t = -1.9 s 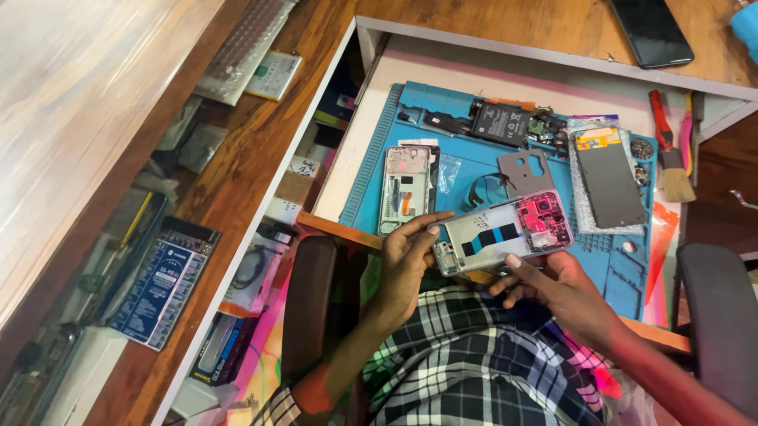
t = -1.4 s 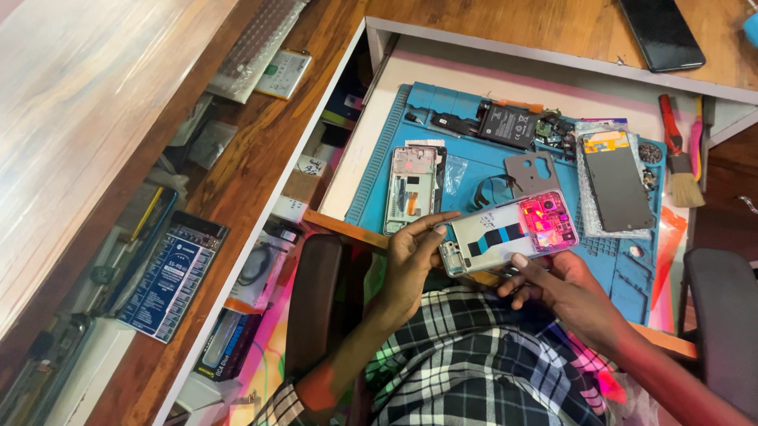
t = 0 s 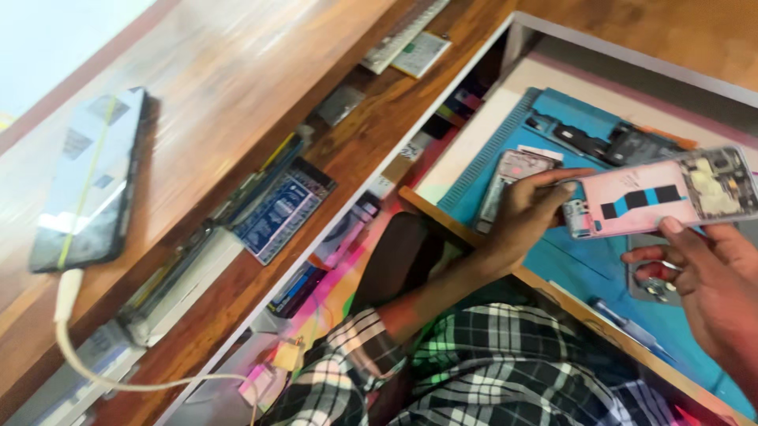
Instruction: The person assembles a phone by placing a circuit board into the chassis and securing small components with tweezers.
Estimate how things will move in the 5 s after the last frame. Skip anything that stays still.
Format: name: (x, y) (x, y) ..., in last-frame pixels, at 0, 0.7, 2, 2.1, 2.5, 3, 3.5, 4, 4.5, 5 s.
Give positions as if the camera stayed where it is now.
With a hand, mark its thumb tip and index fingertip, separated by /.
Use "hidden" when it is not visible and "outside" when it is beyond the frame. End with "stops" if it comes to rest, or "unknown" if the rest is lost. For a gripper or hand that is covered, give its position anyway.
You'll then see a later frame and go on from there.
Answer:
silver phone chassis: (657, 195) (654, 195) (534, 133) (537, 140) (537, 146) (542, 154) (555, 164) (565, 174) (578, 188) (576, 190)
metal tweezers: hidden (583, 295) (569, 283) (568, 282) (575, 275) (588, 262) (642, 223) (668, 229) (669, 233) (661, 242)
small blue protective film: (574, 191) (575, 206) (521, 187) (527, 193) (532, 205) (531, 211) (537, 221) (549, 233) (558, 245) (559, 245)
left hand: (575, 187)/(590, 179) (583, 228)/(589, 185) (546, 201)/(525, 135) (554, 206)/(531, 138) (540, 179)/(526, 124) (537, 171)/(542, 128) (521, 164)/(570, 146) (529, 172)/(570, 149) (534, 179)/(582, 159) (528, 175)/(598, 175)
right hand: (671, 225)/(658, 218) (673, 217)/(659, 211) (575, 291)/(555, 274) (586, 294)/(569, 278) (580, 287)/(576, 270) (586, 262)/(589, 258) (641, 231)/(636, 208) (636, 238)/(661, 215) (634, 237)/(633, 227) (622, 244)/(627, 235)

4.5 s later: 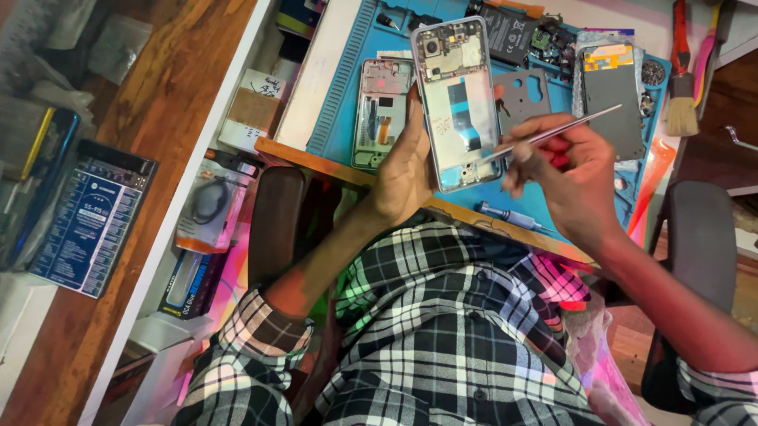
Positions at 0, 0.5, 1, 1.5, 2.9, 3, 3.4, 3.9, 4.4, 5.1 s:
silver phone chassis: (457, 104) (456, 107) (462, 111) (466, 118) stops
metal tweezers: (552, 133) (546, 145) (555, 150) (560, 162) (559, 159) (559, 160) (559, 160) (558, 160) stops
left hand: (408, 105)/(456, 67) (400, 102)/(476, 83) (405, 105)/(476, 85) (409, 104)/(482, 101) (406, 107)/(478, 91) (405, 107)/(475, 91) (407, 106)/(479, 94) stops
right hand: (521, 146)/(519, 134) (511, 157)/(514, 145) (517, 159)/(523, 145) (517, 164)/(528, 152) (515, 163)/(524, 150) (514, 164)/(524, 150) (516, 162)/(525, 151) (516, 162)/(525, 151) (516, 162)/(524, 152) (512, 168)/(521, 158)

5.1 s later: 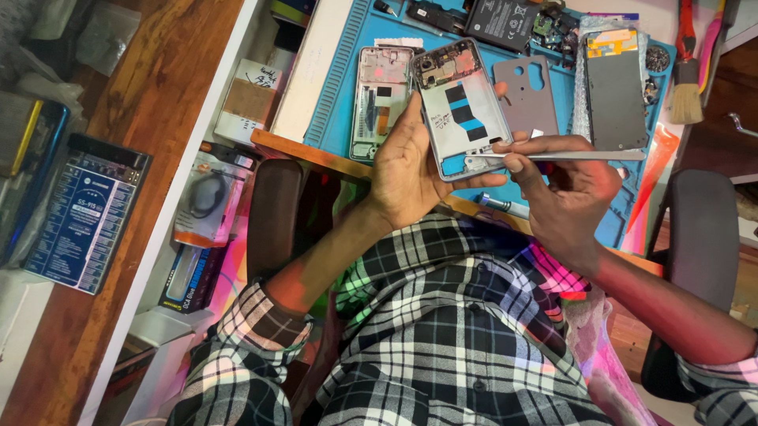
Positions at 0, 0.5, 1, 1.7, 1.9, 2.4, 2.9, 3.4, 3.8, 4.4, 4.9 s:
metal tweezers: (558, 155) (559, 151) (557, 151) (556, 148) (554, 149) (557, 154) (556, 165) (556, 163) (556, 158) (555, 159) (556, 176)
left hand: (406, 97)/(479, 86) (409, 96)/(482, 88) (410, 99)/(480, 87) (405, 94)/(469, 70) (405, 97)/(475, 79) (406, 97)/(478, 82) (420, 104)/(477, 83) (429, 112)/(479, 93) (421, 106)/(469, 80) (416, 104)/(473, 84) (427, 107)/(484, 96)
right hand: (511, 158)/(521, 147) (514, 153)/(522, 144) (516, 154)/(523, 146) (516, 154)/(526, 139) (513, 156)/(527, 141) (514, 156)/(528, 147) (515, 163)/(530, 155) (515, 159)/(533, 159) (512, 160)/(531, 145) (512, 162)/(527, 149) (517, 166)/(524, 163)

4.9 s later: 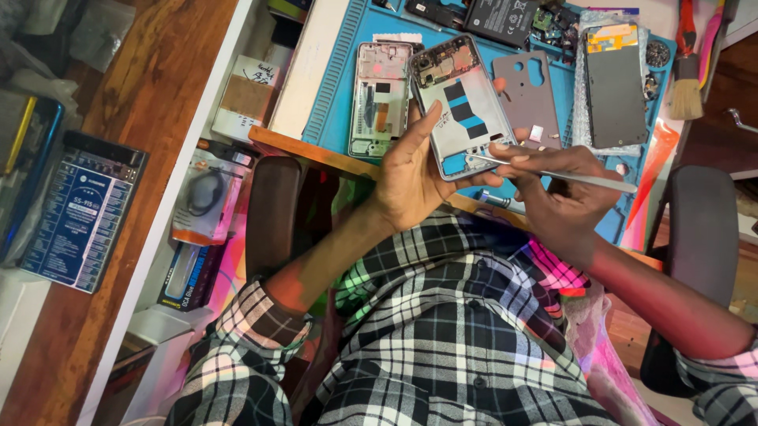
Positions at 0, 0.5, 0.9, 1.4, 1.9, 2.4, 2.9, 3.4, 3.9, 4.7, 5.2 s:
silver phone chassis: (463, 108) (467, 112) (445, 90) (441, 88) (439, 87) (436, 85) (436, 85) (433, 81) (432, 82) (428, 77) (424, 72)
metal tweezers: (557, 174) (552, 197) (545, 163) (542, 149) (543, 156) (533, 182) (534, 184) (533, 193) (538, 191) (578, 161) (619, 107)
small blue protective film: (454, 166) (455, 169) (450, 164) (448, 163) (446, 162) (445, 162) (444, 163) (441, 175) (443, 179) (480, 157) (524, 98)
left hand: (427, 105)/(485, 94) (443, 116)/(461, 89) (443, 119)/(420, 57) (443, 119)/(425, 58) (432, 116)/(415, 45) (426, 114)/(413, 45) (430, 115)/(417, 50) (424, 111)/(411, 48) (418, 106)/(410, 38) (411, 94)/(409, 30) (412, 103)/(409, 27)
right hand: (517, 164)/(524, 161) (509, 177)/(505, 179) (498, 164)/(509, 142) (503, 160)/(499, 142) (507, 160)/(503, 145) (497, 177)/(497, 156) (496, 183)/(496, 164) (494, 193)/(493, 178) (501, 189)/(500, 178) (539, 161)/(533, 155) (604, 107)/(593, 105)

